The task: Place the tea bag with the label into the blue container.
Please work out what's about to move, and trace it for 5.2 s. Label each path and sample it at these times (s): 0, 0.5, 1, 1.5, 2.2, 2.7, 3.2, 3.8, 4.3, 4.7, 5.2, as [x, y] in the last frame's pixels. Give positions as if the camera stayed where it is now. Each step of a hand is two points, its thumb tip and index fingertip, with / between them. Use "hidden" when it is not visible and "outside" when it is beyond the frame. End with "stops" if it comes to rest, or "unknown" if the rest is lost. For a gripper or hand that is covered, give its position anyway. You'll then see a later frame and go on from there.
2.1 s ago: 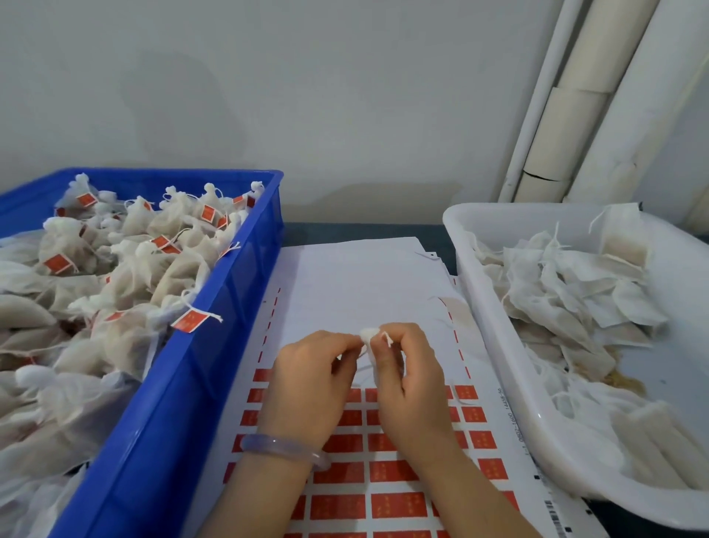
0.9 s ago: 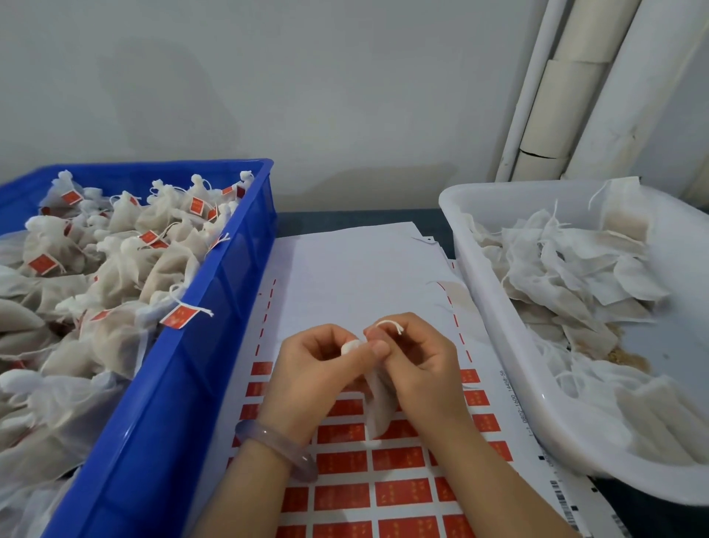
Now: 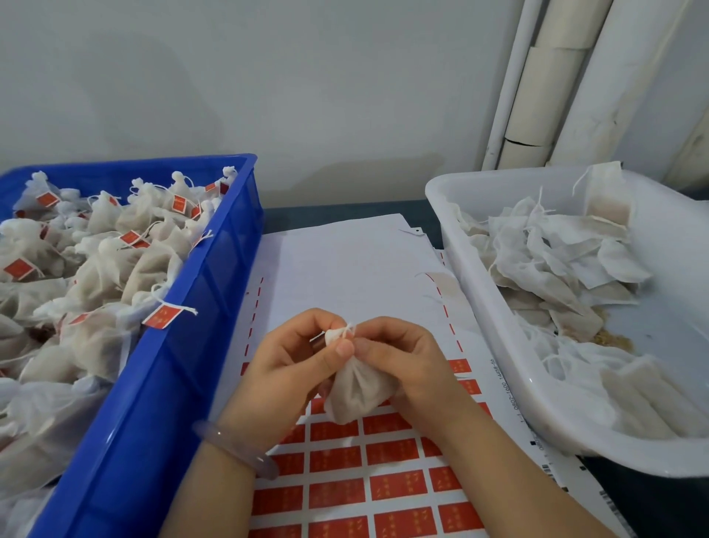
white drawstring tea bag: [357, 384] [358, 381] [369, 383] [359, 377] [348, 367] [350, 368] [353, 376] [358, 379] [356, 393] [358, 390] [368, 346]
left hand: [360, 349]/[357, 342] [361, 357]/[354, 347] [356, 352]/[359, 348] [355, 338]/[355, 343] [341, 329]/[346, 330] [347, 330]/[355, 324] [340, 334]/[357, 350] [343, 326]/[357, 336] [354, 339]/[363, 350] [363, 339]/[364, 340] [340, 330]/[335, 326]
right hand: [350, 338]/[334, 340] [349, 336]/[339, 337] [360, 320]/[364, 320] [346, 336]/[332, 342] [341, 338]/[342, 342] [350, 331]/[350, 339] [345, 330]/[345, 335] [347, 334]/[343, 330] [367, 321]/[369, 323] [362, 319]/[356, 314] [332, 342]/[336, 326]

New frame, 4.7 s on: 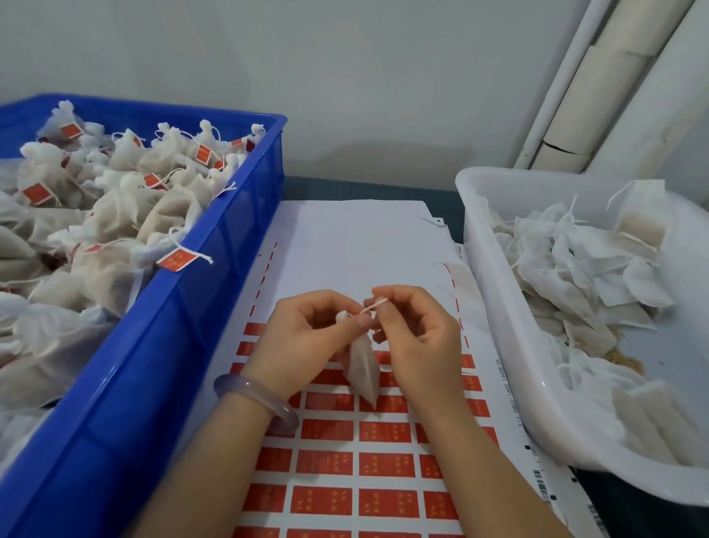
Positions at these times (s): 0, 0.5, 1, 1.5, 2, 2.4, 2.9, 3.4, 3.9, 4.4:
white drawstring tea bag: [361, 365] [377, 323] [377, 329] [362, 354] [366, 357] [357, 364] [348, 372] [337, 378] [270, 317] hidden
left hand: [374, 316]/[374, 316] [351, 303]/[346, 299] [349, 321]/[342, 314] [358, 319]/[344, 285] [376, 328]/[356, 305] [372, 314]/[371, 319] [363, 311]/[368, 319] [359, 323]/[355, 338] [265, 260]/[270, 281] unknown
right hand: [374, 296]/[370, 289] [342, 314]/[349, 297] [346, 316]/[347, 314] [346, 314]/[347, 310] [365, 310]/[359, 322] [364, 302]/[350, 312] [381, 292]/[374, 300] [378, 293]/[375, 306] [455, 276]/[443, 274] unknown

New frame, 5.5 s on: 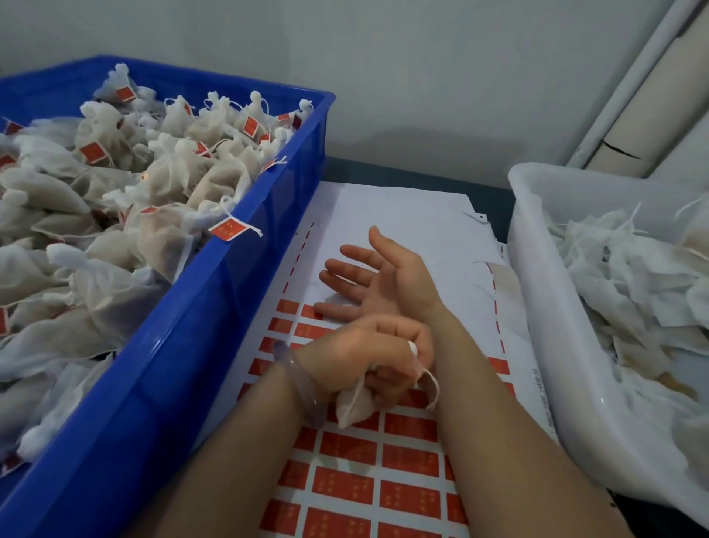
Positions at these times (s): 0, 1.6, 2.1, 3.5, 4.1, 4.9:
white drawstring tea bag: hidden [342, 414] [346, 418] [344, 421] [340, 422] [386, 339]
red sticker label: [312, 313] [312, 313] [317, 306] [319, 305] [314, 306] [429, 234]

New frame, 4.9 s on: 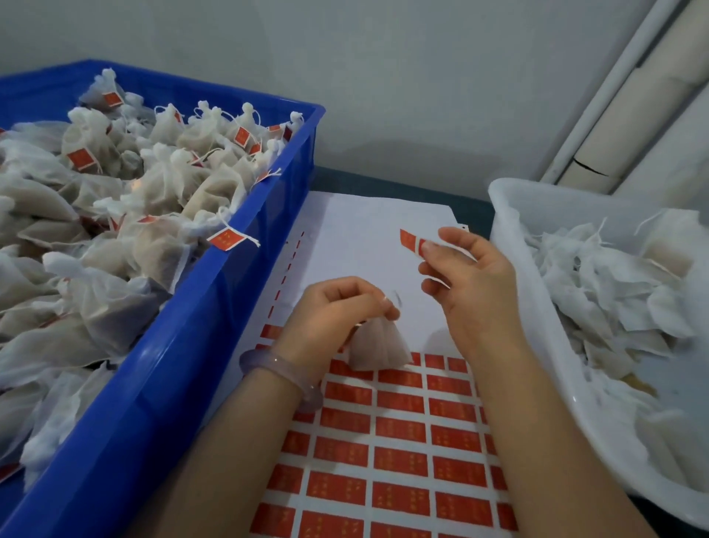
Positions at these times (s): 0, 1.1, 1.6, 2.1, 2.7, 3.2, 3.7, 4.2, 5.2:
white drawstring tea bag: [378, 344] [372, 357] [377, 370] [378, 372] [377, 373] [376, 365] stops
red sticker label: [417, 244] [405, 325] [406, 308] [408, 309] [405, 317] [415, 301] stops
left hand: [385, 301]/[399, 314] [384, 294]/[396, 288] [411, 322]/[424, 286] [414, 326]/[429, 286] [412, 331]/[432, 294] [398, 291]/[390, 278] [403, 289]/[402, 279] [405, 303]/[407, 276] [400, 301]/[406, 275]
right hand: [427, 233]/[437, 228] [413, 314]/[408, 316] [411, 303]/[418, 295] [406, 305]/[427, 288] [402, 309]/[422, 290] [428, 303]/[426, 281] [413, 300]/[418, 287] [425, 303]/[414, 290] [425, 301]/[429, 293]

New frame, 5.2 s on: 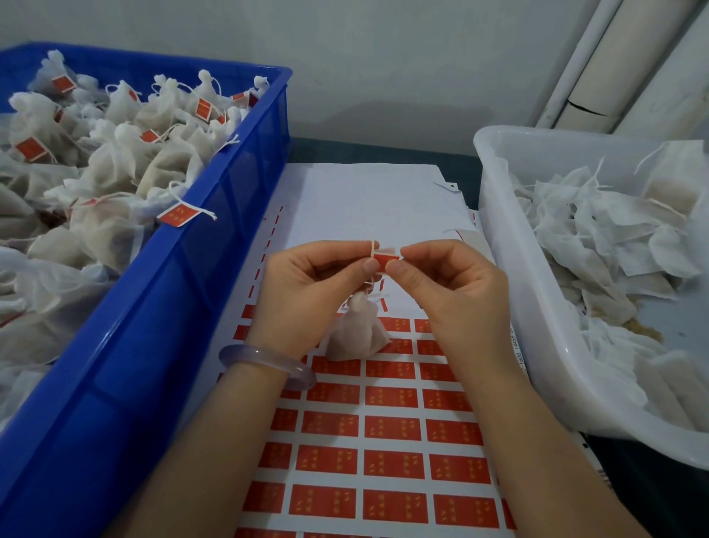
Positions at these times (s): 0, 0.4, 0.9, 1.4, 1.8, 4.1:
white drawstring tea bag: [356, 332] [355, 332] [355, 332] [356, 332] [356, 333] [176, 146]
red sticker label: [384, 261] [383, 263] [382, 266] [384, 266] [382, 267] [212, 162]
left hand: [374, 264]/[380, 236] [376, 263]/[381, 237] [379, 266]/[384, 239] [379, 267]/[382, 244] [378, 268]/[382, 249] [399, 315]/[389, 266]
right hand: [399, 260]/[405, 252] [388, 256]/[401, 257] [387, 257]/[396, 261] [385, 262]/[396, 263] [388, 258]/[393, 253] [334, 134]/[343, 127]

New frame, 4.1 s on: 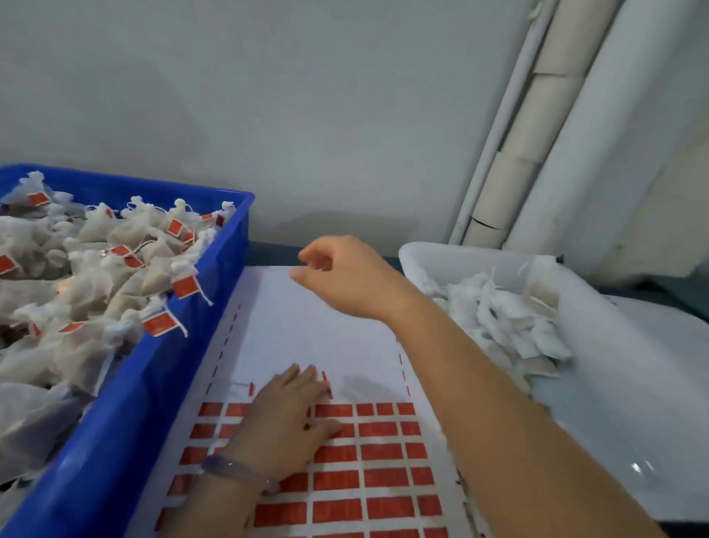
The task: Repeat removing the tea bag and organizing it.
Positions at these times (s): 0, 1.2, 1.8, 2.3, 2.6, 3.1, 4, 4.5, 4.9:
white drawstring tea bag: hidden [462, 314] [302, 400] [302, 419] [285, 420] [296, 402] [314, 386] [327, 407] [313, 400]
left hand: [343, 409]/[334, 363] [317, 380]/[320, 363] [299, 337]/[311, 339] [316, 370]/[318, 383] [297, 364]/[304, 382] [307, 352]/[313, 353] [319, 372]/[319, 364] [319, 383]/[325, 384] [313, 367]/[318, 362]
right hand: [289, 270]/[295, 260] [479, 285]/[471, 285] [306, 351]/[295, 352] [360, 332]/[334, 348] [365, 334]/[340, 349] [334, 350]/[320, 396] [324, 364]/[319, 374] [317, 376]/[322, 385] [315, 371]/[317, 377]

